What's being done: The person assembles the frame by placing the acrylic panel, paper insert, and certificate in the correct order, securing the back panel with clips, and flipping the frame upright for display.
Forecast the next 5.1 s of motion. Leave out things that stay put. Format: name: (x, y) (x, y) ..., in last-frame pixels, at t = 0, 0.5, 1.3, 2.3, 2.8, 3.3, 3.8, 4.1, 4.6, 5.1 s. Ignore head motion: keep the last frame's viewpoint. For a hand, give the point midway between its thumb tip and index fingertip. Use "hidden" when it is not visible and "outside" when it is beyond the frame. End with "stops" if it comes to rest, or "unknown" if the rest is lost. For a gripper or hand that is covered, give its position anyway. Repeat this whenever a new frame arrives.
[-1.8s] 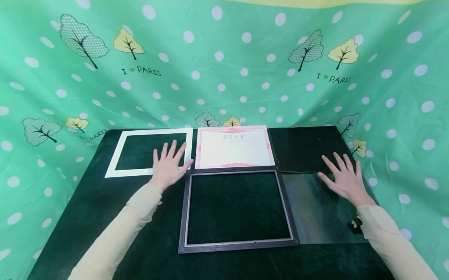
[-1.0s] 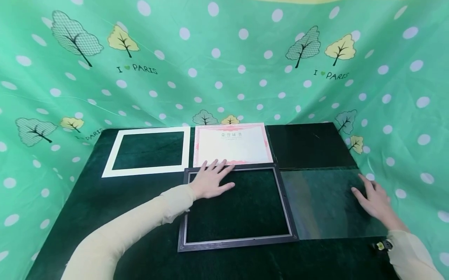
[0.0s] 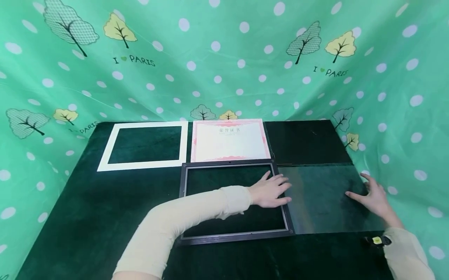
clear acrylic panel: (331, 198) (333, 197) (340, 191) (337, 176) (306, 168) (281, 171) (266, 174) (254, 176) (235, 184) (231, 190)
left hand: (290, 194) (291, 190) (294, 175) (290, 162) (263, 154) (237, 158) (220, 163) (207, 167) (187, 177) (181, 186)
right hand: (356, 183) (376, 181) (395, 181) (390, 168) (353, 164) (325, 168) (309, 167) (296, 168) (279, 175) (274, 183)

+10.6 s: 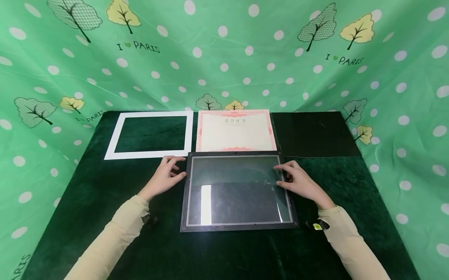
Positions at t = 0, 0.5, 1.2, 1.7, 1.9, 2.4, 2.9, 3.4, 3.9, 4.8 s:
white paper mat insert: (151, 135) (151, 135) (151, 135) (151, 135) (151, 135) (152, 135) (150, 134) (139, 132) (140, 136) (185, 139)
left hand: (181, 167) (157, 152) (116, 137) (110, 144) (113, 146) (112, 149) (110, 149) (96, 149) (95, 154) (135, 152)
right hand: (274, 177) (263, 169) (225, 154) (208, 142) (200, 142) (182, 142) (178, 142) (178, 140) (183, 140) (225, 140)

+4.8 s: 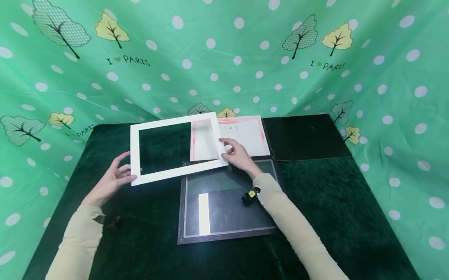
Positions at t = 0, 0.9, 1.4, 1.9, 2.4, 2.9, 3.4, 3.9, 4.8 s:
white paper mat insert: (177, 148) (217, 159) (232, 164) (235, 177) (236, 191) (235, 193) stops
left hand: (128, 164) (165, 170) (181, 178) (182, 190) (180, 202) (179, 201) (182, 197) (184, 193) (185, 190)
right hand: (218, 147) (257, 161) (274, 169) (277, 178) (278, 190) (277, 194) stops

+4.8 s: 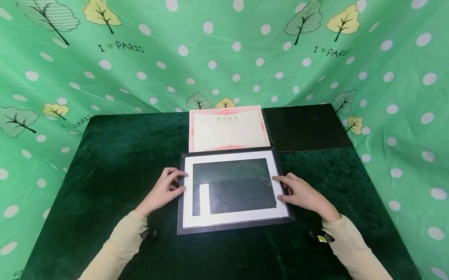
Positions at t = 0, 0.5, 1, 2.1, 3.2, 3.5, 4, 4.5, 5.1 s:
pink-bordered certificate: (228, 128) (228, 128) (228, 128) (229, 129) (228, 121) (230, 120) (231, 131) (231, 140) (230, 149)
left hand: (183, 183) (184, 166) (187, 151) (188, 140) (187, 135) (186, 135) (184, 140) (183, 145) (188, 147)
right hand: (274, 189) (273, 179) (270, 155) (264, 132) (267, 123) (272, 124) (276, 131) (276, 137) (239, 145)

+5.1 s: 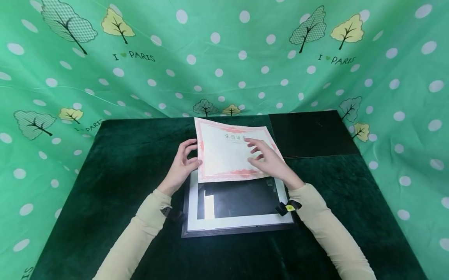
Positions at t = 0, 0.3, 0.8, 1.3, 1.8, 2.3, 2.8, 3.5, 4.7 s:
pink-bordered certificate: (235, 152) (242, 153) (252, 155) (252, 155) (253, 152) (237, 149) (248, 136) (247, 140) (237, 172)
left hand: (195, 151) (203, 153) (215, 157) (220, 158) (223, 159) (215, 155) (206, 150) (200, 149) (185, 168)
right hand: (244, 149) (223, 151) (218, 152) (222, 152) (227, 150) (240, 140) (263, 128) (293, 125) (286, 167)

